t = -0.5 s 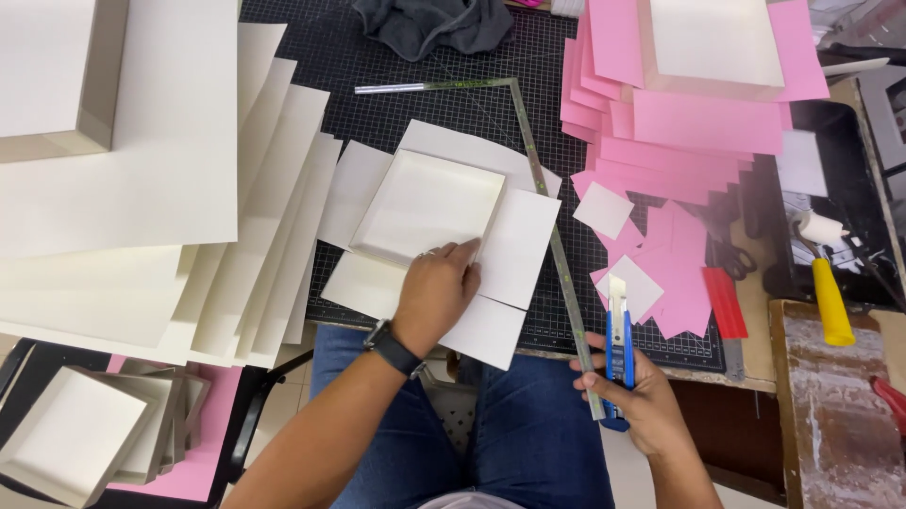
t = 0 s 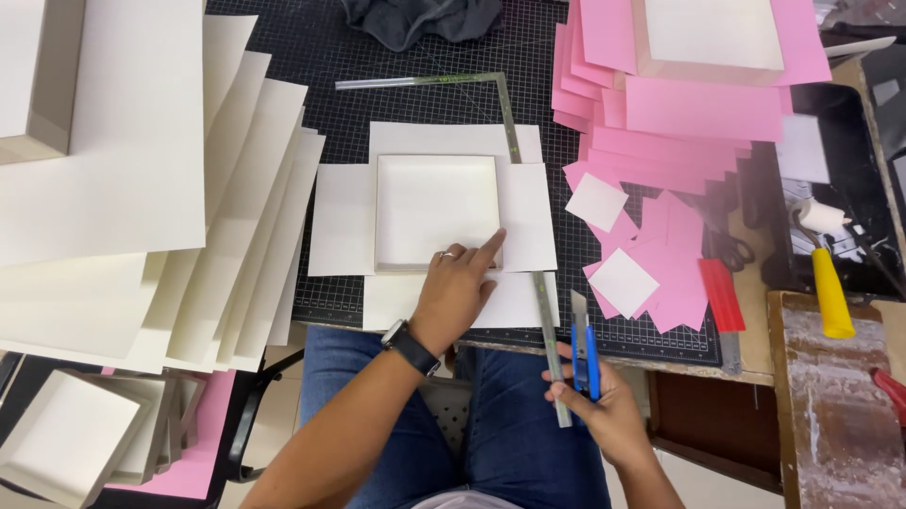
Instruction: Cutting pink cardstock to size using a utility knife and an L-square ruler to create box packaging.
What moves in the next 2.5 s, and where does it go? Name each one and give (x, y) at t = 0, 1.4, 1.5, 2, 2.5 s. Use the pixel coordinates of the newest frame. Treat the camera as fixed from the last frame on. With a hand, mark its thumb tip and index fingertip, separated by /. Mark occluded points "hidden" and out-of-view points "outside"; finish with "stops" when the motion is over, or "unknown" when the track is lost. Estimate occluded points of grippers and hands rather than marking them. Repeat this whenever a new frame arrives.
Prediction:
blue utility knife: (585, 356) (579, 367) (576, 367) (554, 361) (546, 361)
left hand: (485, 282)/(500, 233) (511, 292)/(514, 274) (509, 287)/(508, 278) (509, 290)/(502, 286) (514, 296)/(522, 273)
right hand: (553, 385)/(557, 347) (547, 394)/(553, 355) (544, 394)/(550, 354) (526, 387)/(534, 351) (521, 390)/(527, 349)

